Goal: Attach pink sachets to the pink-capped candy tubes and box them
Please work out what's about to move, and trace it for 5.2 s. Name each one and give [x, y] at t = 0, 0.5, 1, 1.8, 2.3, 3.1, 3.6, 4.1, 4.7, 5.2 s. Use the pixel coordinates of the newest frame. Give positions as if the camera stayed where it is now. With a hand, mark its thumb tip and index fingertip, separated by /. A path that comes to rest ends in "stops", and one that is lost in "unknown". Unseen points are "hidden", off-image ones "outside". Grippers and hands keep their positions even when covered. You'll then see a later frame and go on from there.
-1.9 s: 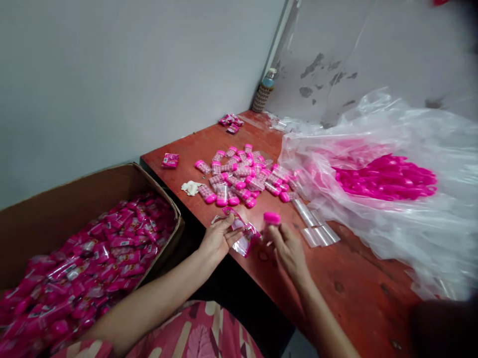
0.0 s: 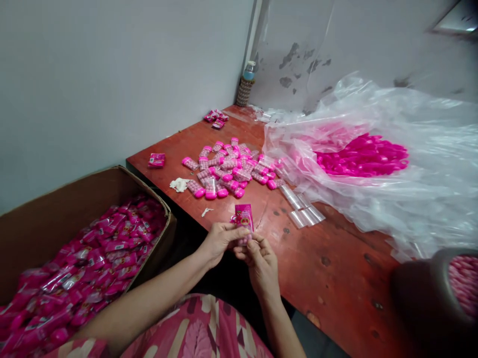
pink printed sachet: hidden [236, 228] [240, 226] [228, 226] [219, 218] [231, 211] [241, 208] [244, 211] [235, 220] hidden
pink-capped candy tube: hidden hidden hidden hidden [262, 204] [239, 229] [244, 228] [245, 230] [237, 230] hidden
left hand: [248, 231]/[248, 235] [200, 224]/[209, 212] [238, 227]/[242, 221] [230, 224]/[230, 230] [220, 215]/[218, 222] [229, 204]/[229, 209] [245, 213]/[243, 219] [251, 222]/[249, 229] [241, 234]/[239, 243] [198, 217]/[205, 208]
right hand: [251, 240]/[249, 236] [254, 231]/[252, 235] [257, 231]/[256, 229] [235, 194]/[242, 189] [266, 197]/[272, 191] [237, 236]/[233, 240] [241, 235]/[237, 240] [245, 234]/[240, 241] [242, 240]/[238, 242] [250, 234]/[245, 241]

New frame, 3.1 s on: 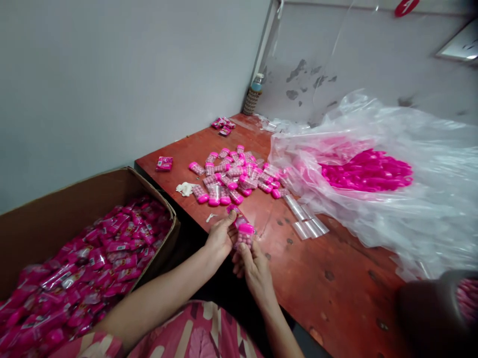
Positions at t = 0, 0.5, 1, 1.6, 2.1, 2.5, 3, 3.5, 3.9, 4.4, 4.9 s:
pink printed sachet: [237, 218] [248, 216] [251, 219] [242, 228] hidden hidden hidden hidden hidden hidden hidden
pink printed sachet: hidden hidden hidden hidden [242, 236] [243, 235] [255, 228] [243, 221] [230, 216] [237, 213] [246, 218]
pink-capped candy tube: hidden hidden hidden hidden hidden hidden hidden hidden [276, 195] [251, 233] [251, 240]
left hand: [236, 211]/[235, 216] [251, 222]/[249, 227] [257, 231]/[254, 238] [247, 242]/[245, 251] [206, 223]/[213, 213] [241, 232]/[244, 226] [253, 232]/[257, 235] [243, 222]/[242, 230] [231, 214]/[231, 218] [237, 212]/[237, 215] [247, 219]/[247, 224]
right hand: [242, 243]/[238, 248] [246, 243]/[242, 248] [251, 242]/[245, 249] [248, 248]/[243, 250] [256, 243]/[250, 249] [260, 246]/[255, 251] [258, 231]/[259, 222] [274, 193]/[267, 191] [279, 196]/[279, 195] [251, 237]/[252, 236] [253, 240]/[252, 240]

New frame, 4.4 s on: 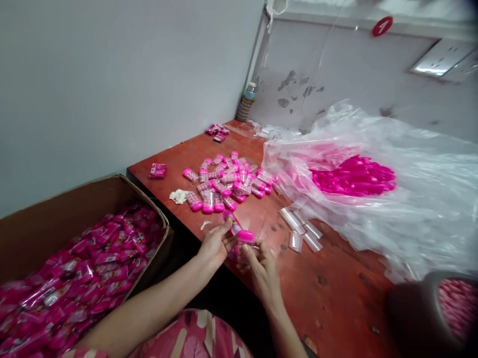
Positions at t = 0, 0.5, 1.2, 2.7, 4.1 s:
pink printed sachet: [232, 222] [240, 227] [246, 229] hidden hidden
left hand: [231, 221]/[231, 223] [240, 228]/[241, 233] [252, 243]/[250, 248] [236, 241]/[240, 240] [229, 243]/[234, 226]

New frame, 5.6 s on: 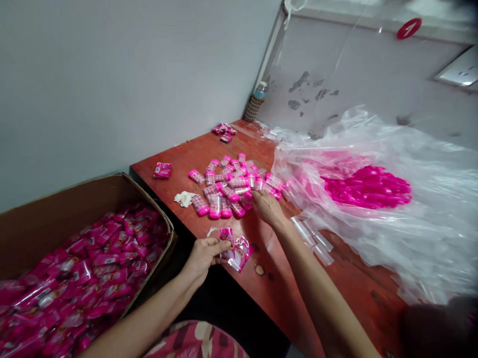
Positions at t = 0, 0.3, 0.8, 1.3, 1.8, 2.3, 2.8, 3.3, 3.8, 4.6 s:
pink printed sachet: [227, 242] [229, 235] [237, 238] [244, 238] [250, 240] [255, 244] [250, 250] hidden hidden hidden
pink-capped candy tube: [258, 186] [272, 231] [267, 256] [252, 259] [254, 258] [256, 261] [253, 261] hidden hidden hidden
pink printed sachet: hidden hidden hidden hidden hidden hidden hidden [245, 254] [260, 251] [228, 249]
left hand: [232, 241]/[229, 248] [230, 232]/[229, 235] [233, 233]/[233, 234] [248, 240]/[246, 249] [258, 250]/[254, 259] [263, 259]/[259, 274] [262, 271]/[261, 280] [243, 262]/[244, 243] [253, 263]/[258, 246] [231, 244]/[228, 250]
right hand: [250, 198]/[250, 194] [271, 234]/[271, 228] [268, 263]/[265, 268] [252, 265]/[248, 268] [251, 266]/[247, 268] [257, 267]/[251, 272] [255, 271]/[257, 263] [269, 266]/[266, 265] [263, 255]/[266, 245] [245, 199]/[255, 200]

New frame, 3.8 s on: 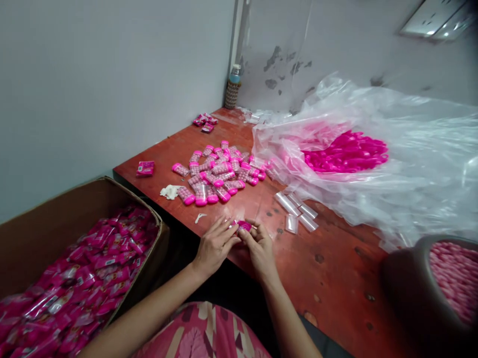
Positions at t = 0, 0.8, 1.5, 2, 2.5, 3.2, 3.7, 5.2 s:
pink printed sachet: [242, 227] [212, 229] [227, 218] [231, 217] [233, 220] hidden hidden hidden
pink-capped candy tube: hidden [233, 188] [237, 235] [238, 234] [237, 236] hidden hidden hidden
pink printed sachet: hidden hidden hidden hidden hidden [228, 233] [235, 226] [207, 216]
left hand: [237, 238]/[240, 222] [215, 225]/[213, 231] [228, 216]/[227, 220] [239, 226]/[236, 234] [239, 228]/[239, 241] [211, 230]/[212, 215] [232, 234]/[237, 224] [204, 213]/[204, 214]
right hand: [244, 229]/[248, 220] [228, 183]/[239, 183] [236, 243]/[233, 250] [237, 244]/[234, 252] [239, 243]/[235, 244] [253, 235]/[250, 239] [247, 231]/[250, 226] [245, 206]/[247, 204]

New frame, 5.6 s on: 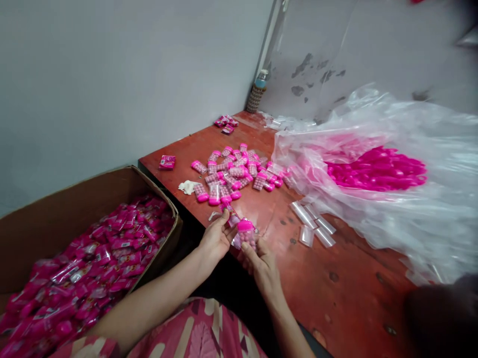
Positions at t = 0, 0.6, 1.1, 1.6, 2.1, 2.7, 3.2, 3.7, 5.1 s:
pink printed sachet: [232, 217] [241, 216] [250, 221] [230, 222] hidden hidden hidden hidden hidden
pink-capped candy tube: [246, 233] [246, 237] [251, 238] [236, 231] hidden hidden hidden hidden hidden
pink printed sachet: hidden hidden hidden hidden [246, 233] [254, 225] [235, 224] [227, 217] [247, 216]
pink-capped candy tube: hidden hidden hidden hidden hidden hidden [260, 179] [259, 206] [250, 235]
left hand: [228, 211]/[228, 213] [245, 219]/[244, 222] [254, 232]/[253, 241] [238, 237]/[239, 243] [245, 236]/[246, 223] [250, 234]/[252, 226] [239, 223]/[236, 231] [225, 209]/[225, 212] [255, 227]/[253, 235]
right hand: [246, 245]/[245, 245] [243, 244]/[241, 248] [248, 242]/[245, 245] [242, 239]/[243, 238] [265, 239]/[262, 243] [257, 229]/[260, 221] [258, 180]/[265, 183] [256, 213]/[256, 219] [248, 241]/[247, 244]

